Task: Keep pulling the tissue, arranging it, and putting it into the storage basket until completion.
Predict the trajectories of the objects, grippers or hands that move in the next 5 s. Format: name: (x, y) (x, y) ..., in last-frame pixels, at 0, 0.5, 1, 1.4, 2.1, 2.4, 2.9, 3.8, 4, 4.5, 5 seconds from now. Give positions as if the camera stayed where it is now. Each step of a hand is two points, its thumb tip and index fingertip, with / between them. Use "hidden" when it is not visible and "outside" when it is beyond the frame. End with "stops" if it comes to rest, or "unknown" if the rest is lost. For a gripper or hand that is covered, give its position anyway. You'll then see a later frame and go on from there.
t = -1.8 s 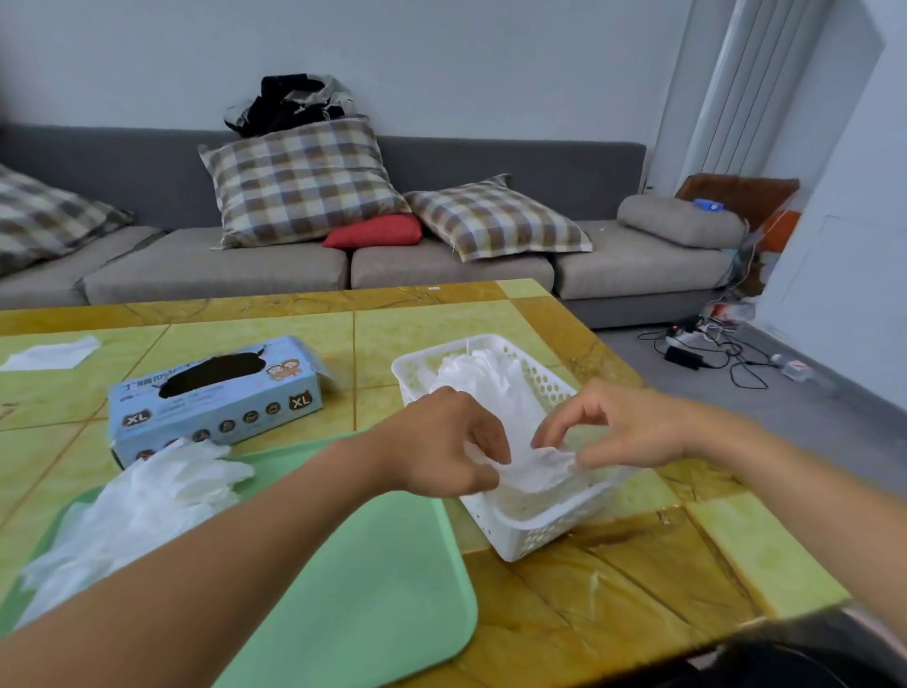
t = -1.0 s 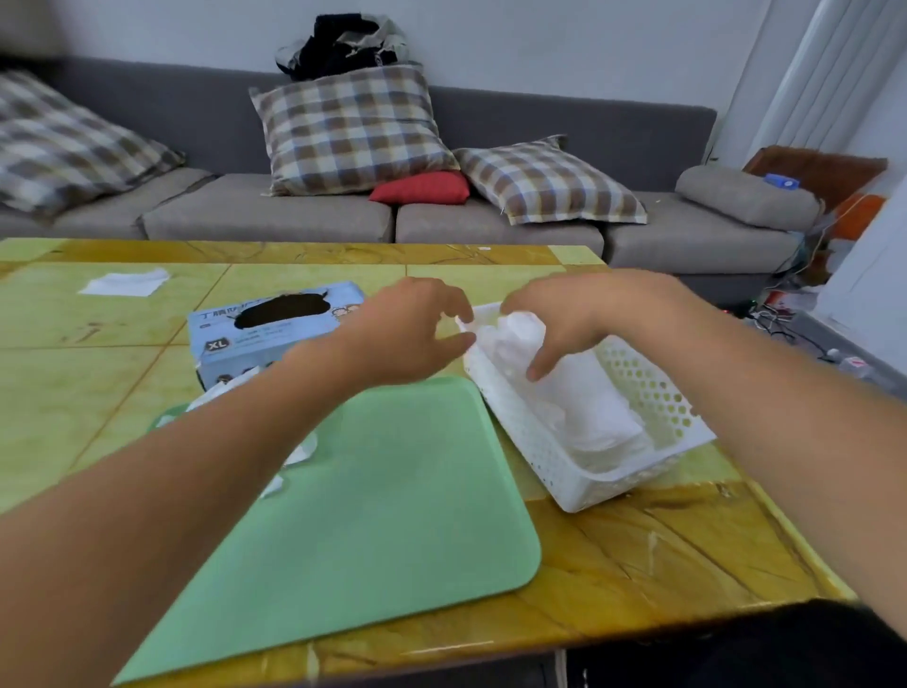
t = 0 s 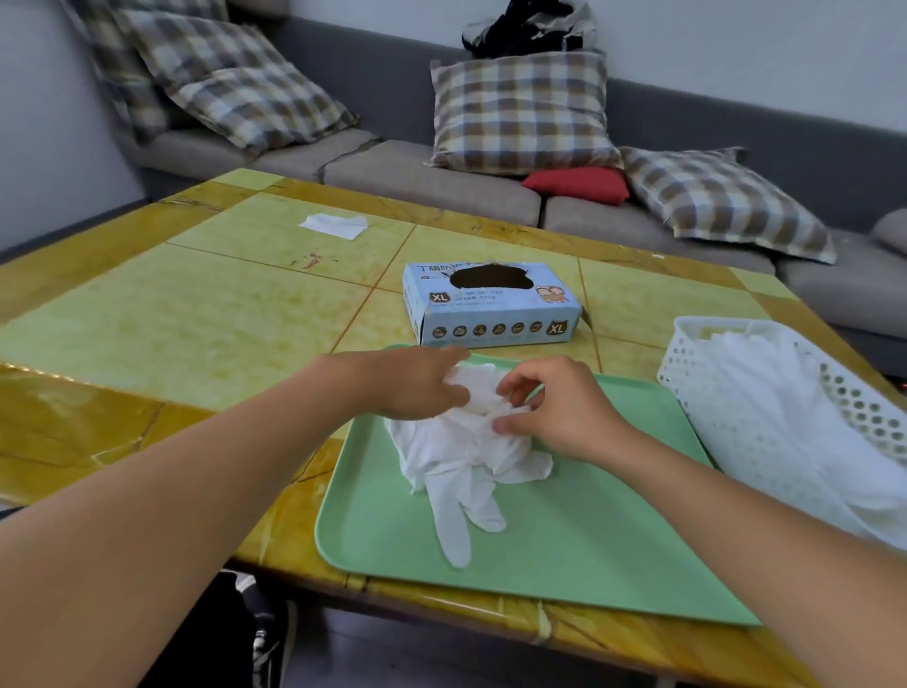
white disposable glove: hidden (468, 426) (492, 414) (582, 432) (657, 418) (598, 384) (629, 423) (602, 477) (681, 293) (620, 454) (614, 492)
left hand: (472, 399)/(472, 348) (458, 376)/(442, 372) (447, 360)/(418, 380) (449, 373)/(396, 376) (659, 353)/(642, 369) (642, 368)/(624, 364) (683, 317)/(651, 311) (594, 366)/(603, 388) (659, 255)/(690, 255) (606, 508)/(606, 501) (521, 378)/(525, 328)
right hand: (493, 430)/(499, 395) (514, 431)/(527, 411) (501, 411)/(530, 432) (625, 382)/(609, 389) (711, 330)/(693, 297) (688, 326)/(686, 309) (682, 326)/(654, 297) (627, 394)/(608, 389) (735, 286)/(710, 269) (679, 514)/(653, 517) (596, 555)/(570, 441)

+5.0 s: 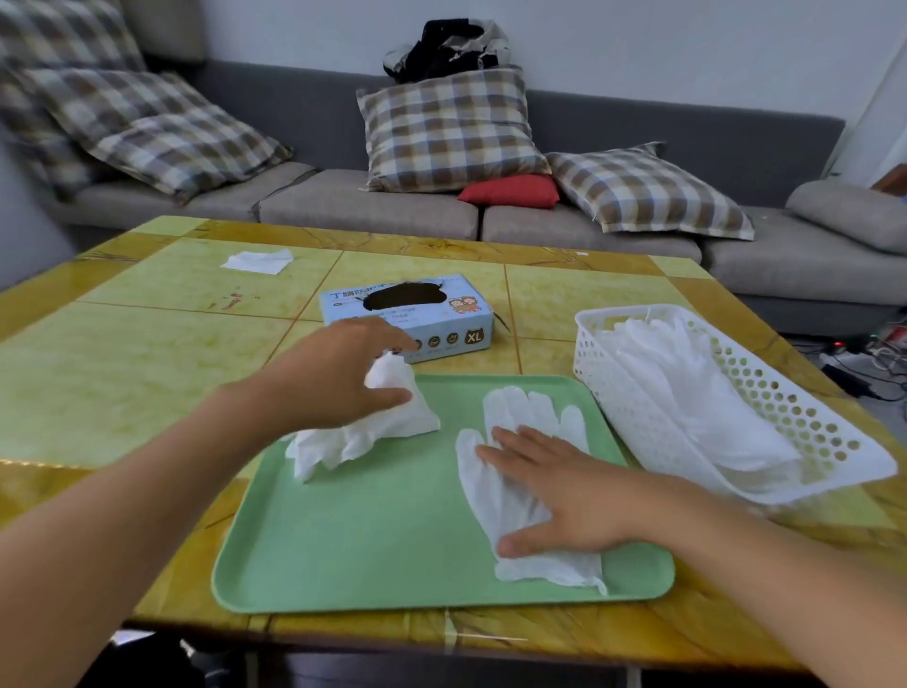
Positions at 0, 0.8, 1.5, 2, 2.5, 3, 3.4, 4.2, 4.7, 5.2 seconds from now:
white disposable glove: (524, 489) (537, 519) stops
white disposable glove: (390, 409) (387, 429) (504, 386) (507, 373) (485, 426) (511, 357) (487, 409) (544, 367) (524, 413) (536, 433)
left hand: (413, 393)/(417, 343) (351, 441)/(367, 397) (395, 459)/(390, 418) (502, 439)/(488, 320) (490, 350)/(520, 371) (468, 337)/(461, 323) (526, 326)/(530, 304) (488, 296)/(518, 348) (521, 336)/(516, 347) (532, 336)/(541, 368)
right hand: (500, 555)/(478, 446) (439, 455)/(426, 412) (556, 342)/(553, 343) (538, 352)/(503, 305) (525, 388)/(504, 342) (551, 309)/(526, 313) (539, 307)/(474, 321) (578, 284)/(547, 291) (556, 316)/(536, 320) (571, 353)/(539, 367)

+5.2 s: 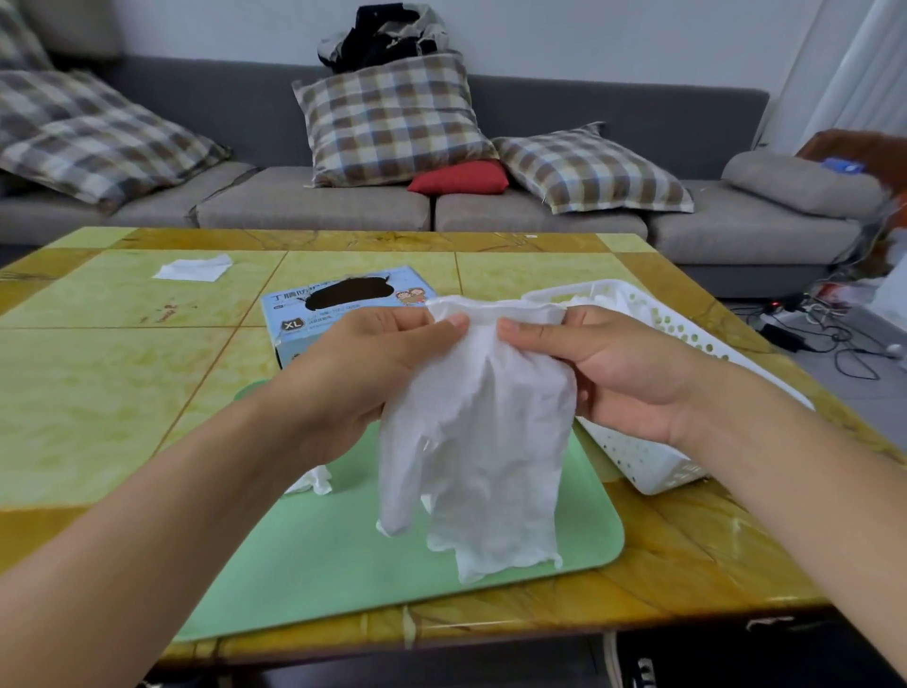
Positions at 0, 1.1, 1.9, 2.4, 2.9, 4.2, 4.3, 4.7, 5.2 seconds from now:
white disposable glove: (503, 553) (503, 553) hidden hidden hidden hidden hidden hidden (482, 443)
white disposable glove: (479, 418) (487, 408) (482, 467) (498, 477) (499, 476) (504, 481) (495, 481) (486, 480) (478, 434)
left hand: (467, 322)/(481, 353) (454, 415)/(471, 421) (482, 545)/(470, 523) (470, 509)/(469, 426) (473, 507)/(458, 417) (484, 507)/(481, 402) (467, 461)/(477, 387) (445, 558)/(455, 512) (438, 419)/(492, 445)
right hand: (506, 335)/(481, 352) (516, 429)/(501, 429) (532, 566)/(515, 533) (468, 385)/(476, 362) (507, 407)/(487, 391) (534, 431)/(489, 433) (559, 467)/(507, 473) (564, 549)/(525, 531) (511, 439)/(488, 434)

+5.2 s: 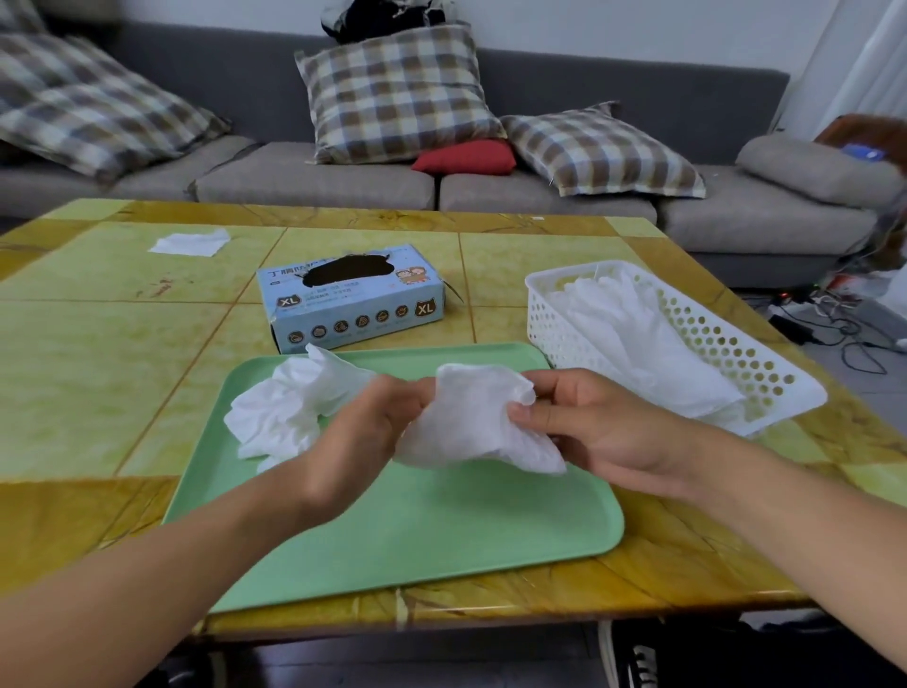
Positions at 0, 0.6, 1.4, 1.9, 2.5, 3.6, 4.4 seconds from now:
white disposable glove: (479, 423) hidden (732, 234) (773, 305) (590, 305) stops
white disposable glove: (476, 414) (611, 307) (692, 257) (738, 314) (590, 302) stops
white disposable glove: (283, 409) (283, 409) (283, 409) (283, 409) (295, 410) (391, 368) (404, 401)
white disposable glove: hidden hidden hidden hidden hidden (295, 353) (345, 378)
left hand: (435, 397)/(490, 426) (574, 212)/(594, 239) (665, 342)/(638, 352) (629, 338)/(608, 331) (285, 374)/(294, 338) (342, 353)/(357, 349) (375, 353)/(405, 404)
right hand: (510, 419)/(486, 415) (648, 214)/(595, 228) (688, 354)/(688, 340) (660, 403)/(608, 322) (312, 421)/(286, 340) (435, 398)/(418, 376) (401, 419)/(412, 420)

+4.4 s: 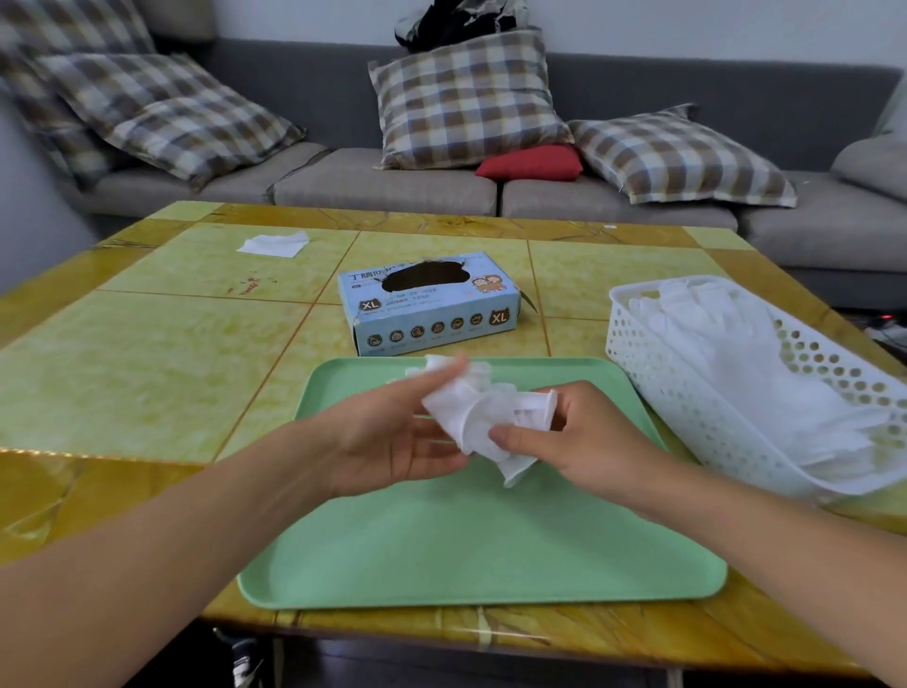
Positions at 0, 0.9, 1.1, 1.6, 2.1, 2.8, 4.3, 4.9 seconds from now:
white disposable glove: (489, 416) (583, 388) (545, 323) (546, 452) (556, 406) (557, 490) (585, 545) (585, 545)
white disposable glove: (461, 397) (383, 391) (383, 391) (383, 391) (383, 391) (383, 391) (622, 382) (543, 399)
left hand: (468, 367)/(488, 419) (520, 395)/(496, 323) (583, 418)/(561, 342) (525, 349)/(555, 367) (507, 418)/(531, 422) (534, 492)/(523, 491) (552, 320)/(526, 260) (508, 296)/(451, 292)
right hand: (488, 435)/(496, 437) (570, 357)/(568, 348) (560, 362)/(508, 340) (543, 387)/(533, 373) (581, 443)/(566, 436) (588, 506)/(596, 508) (587, 293)/(577, 295) (582, 292)/(574, 254)

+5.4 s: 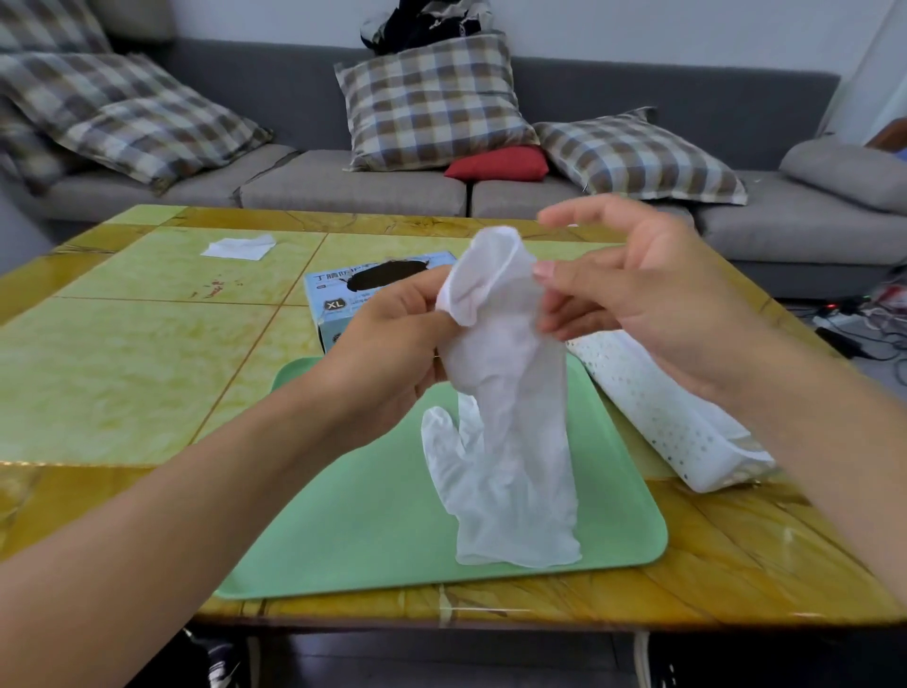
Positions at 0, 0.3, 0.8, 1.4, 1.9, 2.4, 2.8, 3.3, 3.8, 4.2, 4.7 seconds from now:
white disposable glove: (507, 511) (507, 511) (507, 511) (507, 511) (507, 511) (507, 511) (507, 511) (520, 462) (621, 410) (807, 24) (782, 263)
white disposable glove: (503, 348) (496, 381) (517, 400) (504, 434) (534, 313) (518, 425) (519, 464) (506, 442) (558, 406) (786, 37) (713, 296)
left hand: (476, 318)/(507, 294) (459, 308)/(513, 313) (503, 368)/(514, 328) (501, 383)/(495, 394) (488, 324)/(501, 306) (482, 468)/(478, 457) (479, 531)/(465, 515) (458, 547)/(481, 481) (551, 334)/(560, 330) (748, 18)/(742, 16) (684, 368)/(684, 353)
right hand: (531, 273)/(540, 221) (521, 335)/(497, 338) (554, 328)/(523, 326) (510, 414)/(495, 396) (555, 332)/(548, 313) (550, 460)/(537, 453) (589, 535)/(532, 505) (532, 460)/(516, 454) (597, 347)/(568, 332) outside (734, 349)/(729, 338)

